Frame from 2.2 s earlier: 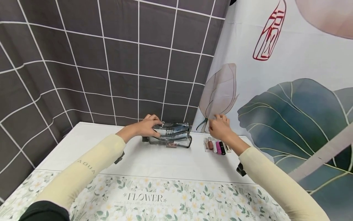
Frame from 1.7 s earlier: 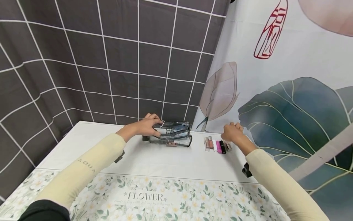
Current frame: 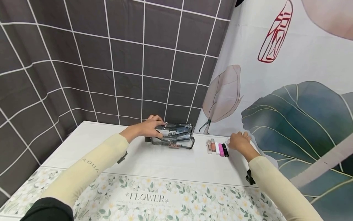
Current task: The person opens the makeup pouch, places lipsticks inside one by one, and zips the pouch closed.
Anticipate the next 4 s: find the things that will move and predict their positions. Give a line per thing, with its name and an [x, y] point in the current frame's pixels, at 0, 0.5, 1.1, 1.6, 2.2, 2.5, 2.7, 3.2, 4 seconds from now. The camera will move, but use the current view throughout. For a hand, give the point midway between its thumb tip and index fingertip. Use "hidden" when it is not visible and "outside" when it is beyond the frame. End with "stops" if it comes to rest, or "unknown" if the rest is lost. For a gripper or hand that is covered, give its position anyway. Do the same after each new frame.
pink lip gloss with silver cap: [229, 145] [221, 133] [206, 123] [196, 120] [184, 121] [180, 123] [176, 124] [173, 127] [171, 130]
right hand: [235, 143] [228, 139] [215, 128] [204, 125] [192, 124] [188, 126] [185, 128] [181, 129] [177, 131]

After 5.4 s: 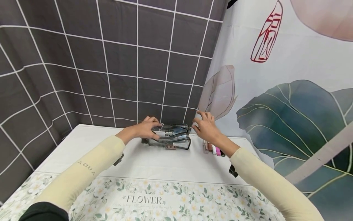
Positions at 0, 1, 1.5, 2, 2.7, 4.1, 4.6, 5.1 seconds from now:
black lipstick: [223, 154] [223, 154] [223, 154] [222, 150] [225, 150] [208, 128] [201, 123] [196, 121]
right hand: [194, 124] [213, 137] [222, 145] [228, 151] [231, 152] [216, 134] [210, 128] [204, 125]

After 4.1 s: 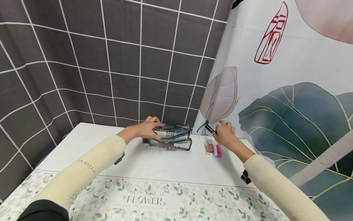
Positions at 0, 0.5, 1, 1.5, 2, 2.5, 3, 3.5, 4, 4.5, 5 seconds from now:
black lipstick: [210, 130] [203, 124] [198, 122] [190, 123] [182, 125] [174, 128] [169, 128] hidden hidden hidden hidden
right hand: [218, 135] [211, 129] [205, 126] [198, 127] [189, 128] [181, 130] [175, 131] [180, 131] [196, 127] [210, 132] [219, 145]

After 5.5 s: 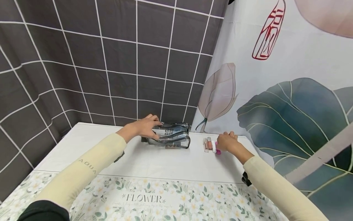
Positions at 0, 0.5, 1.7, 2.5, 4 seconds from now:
bright pink lipstick: [218, 149] [218, 148] [221, 150] [218, 140] [195, 125]
right hand: [223, 148] [223, 149] [226, 150] [223, 141] [202, 129]

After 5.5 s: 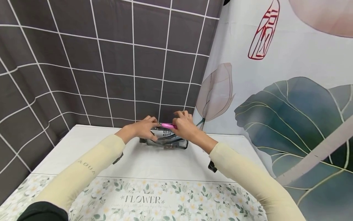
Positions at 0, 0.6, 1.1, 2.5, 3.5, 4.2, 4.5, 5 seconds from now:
bright pink lipstick: [168, 126] [163, 129] [161, 132] [173, 139] stops
right hand: [175, 129] [170, 132] [167, 133] [191, 124] [210, 143] [215, 147] [218, 150] [220, 150]

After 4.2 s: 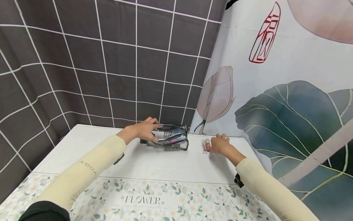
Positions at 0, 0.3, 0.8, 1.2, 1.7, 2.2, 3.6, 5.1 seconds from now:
white lipstick: [212, 151] [213, 151] [214, 151] [214, 149] [212, 134] [205, 128] [190, 124] [174, 132]
right hand: [215, 149] [218, 152] [220, 152] [221, 151] [219, 141] [213, 134] [199, 128] [182, 131]

